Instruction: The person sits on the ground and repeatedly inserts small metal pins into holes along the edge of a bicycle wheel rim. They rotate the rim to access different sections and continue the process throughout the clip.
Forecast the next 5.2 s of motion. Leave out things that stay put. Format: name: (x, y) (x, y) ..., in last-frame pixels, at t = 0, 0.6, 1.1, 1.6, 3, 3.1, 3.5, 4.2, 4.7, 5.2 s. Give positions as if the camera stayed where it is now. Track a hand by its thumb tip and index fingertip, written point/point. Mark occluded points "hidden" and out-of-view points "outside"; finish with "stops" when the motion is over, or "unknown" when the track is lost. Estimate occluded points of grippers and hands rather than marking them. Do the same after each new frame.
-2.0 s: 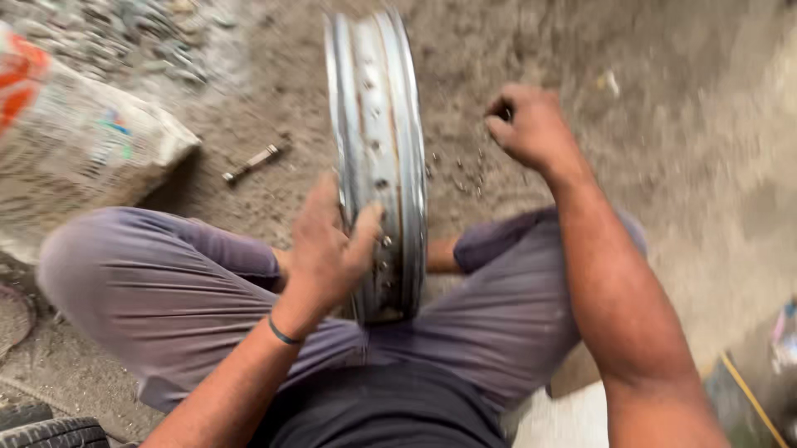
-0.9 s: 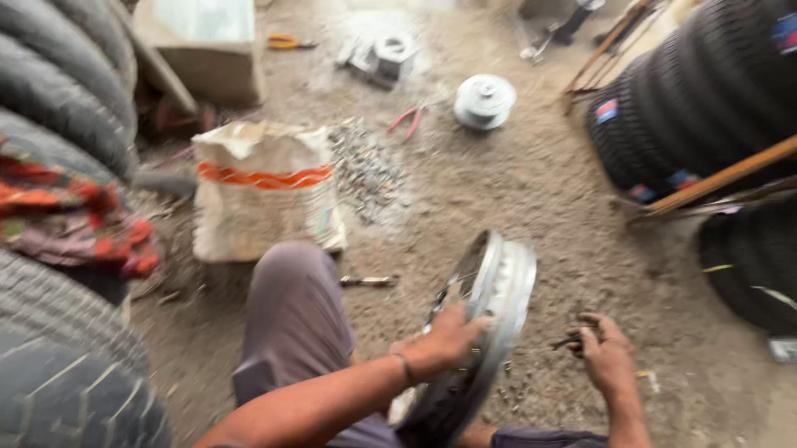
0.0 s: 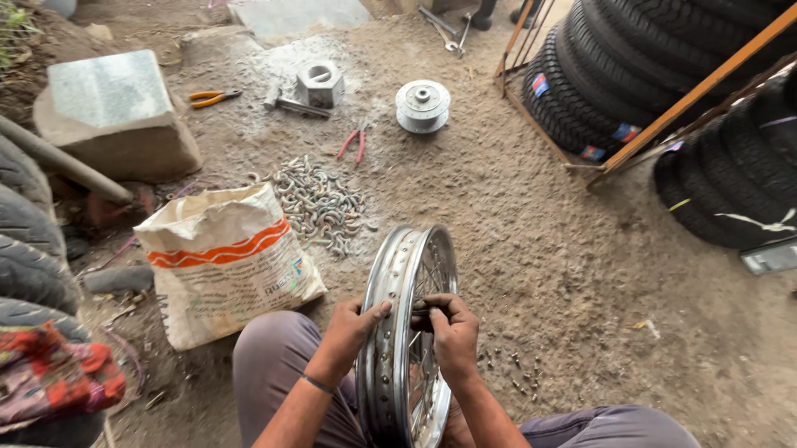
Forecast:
silver spoked wheel rim: (405, 333) (402, 344) (410, 352) (404, 332) (420, 338) (432, 340) (486, 348) (495, 335) stops
thin dark metal tool: (421, 310) hidden hidden hidden (457, 287) (479, 298) (507, 289) (557, 273) (557, 275) (559, 295)
left hand: (388, 304)/(392, 309) (387, 309)/(390, 313) (387, 310)/(392, 311) (377, 304)/(385, 308) (407, 300)/(409, 299) (426, 304)/(431, 305) (501, 327)/(518, 324) (511, 319)/(506, 309) (508, 322)/(510, 310) (510, 318)/(514, 308)
right hand: (430, 307)/(422, 300) (424, 312)/(417, 306) (425, 323)/(417, 316) (411, 330)/(405, 331) (471, 276)/(474, 269) (493, 277)/(495, 267) (547, 283)/(551, 278) (542, 269)/(544, 268) (543, 271)/(546, 268) (540, 291)/(540, 286)

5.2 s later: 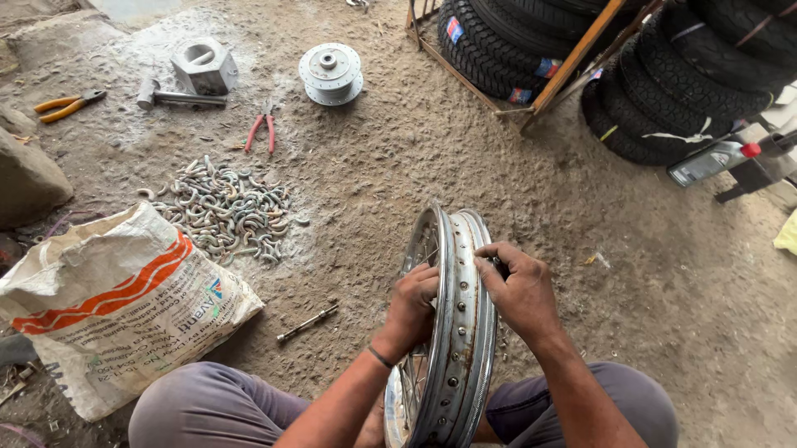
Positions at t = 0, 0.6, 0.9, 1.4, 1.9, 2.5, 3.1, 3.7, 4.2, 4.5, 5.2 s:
right hand: (478, 264)/(478, 257) (461, 311)/(467, 300) (462, 310)/(461, 298) (460, 314)/(461, 302) (460, 312)/(460, 298) (458, 313)/(461, 301) (458, 314)/(459, 300) (460, 312)/(459, 301) (461, 310)/(461, 296) (463, 309)/(459, 296) (491, 293)/(489, 291)

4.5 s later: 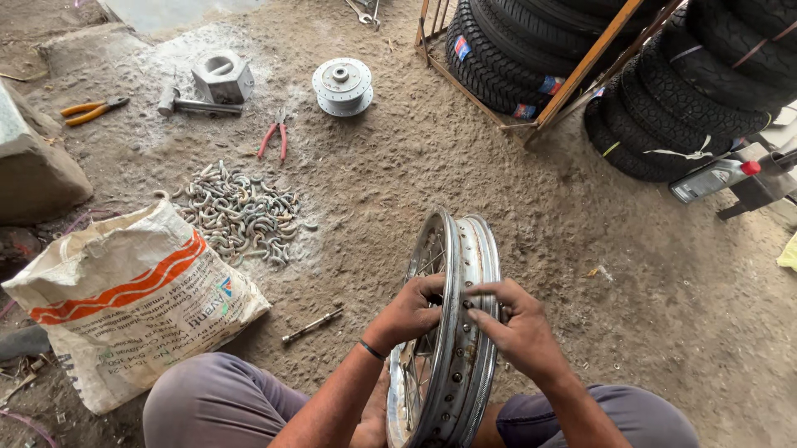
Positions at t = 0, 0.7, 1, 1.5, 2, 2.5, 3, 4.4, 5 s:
silver spoked wheel rim: (448, 331) (452, 331) (460, 340) (454, 351) (474, 309) (416, 323) (388, 318) (381, 322) (378, 326)
thin dark metal tool: hidden hidden hidden hidden (522, 294) (457, 312) hidden hidden hidden
left hand: (463, 312)/(468, 298) (457, 311)/(467, 297) (446, 307)/(460, 285) (442, 288)/(432, 272) (467, 325)/(466, 319) (412, 319)/(421, 326) (369, 322)/(385, 315) (373, 322)/(386, 308) (371, 327)/(393, 307)
right hand: (471, 313)/(468, 301) (499, 298)/(497, 297) (514, 311)/(522, 305) (500, 332)/(515, 331) (525, 297)/(517, 307) (480, 309)/(475, 314) (419, 323)/(414, 322) (395, 281)/(398, 280) (415, 337)/(411, 345)

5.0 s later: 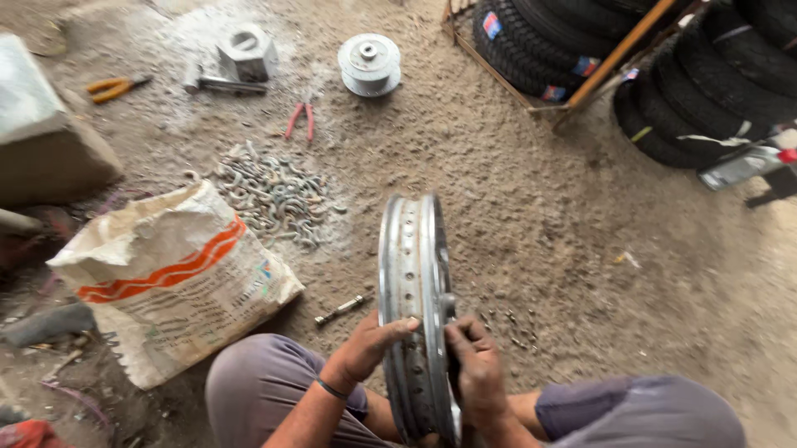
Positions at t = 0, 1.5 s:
right hand: (454, 331)/(449, 338) (428, 273)/(429, 271)

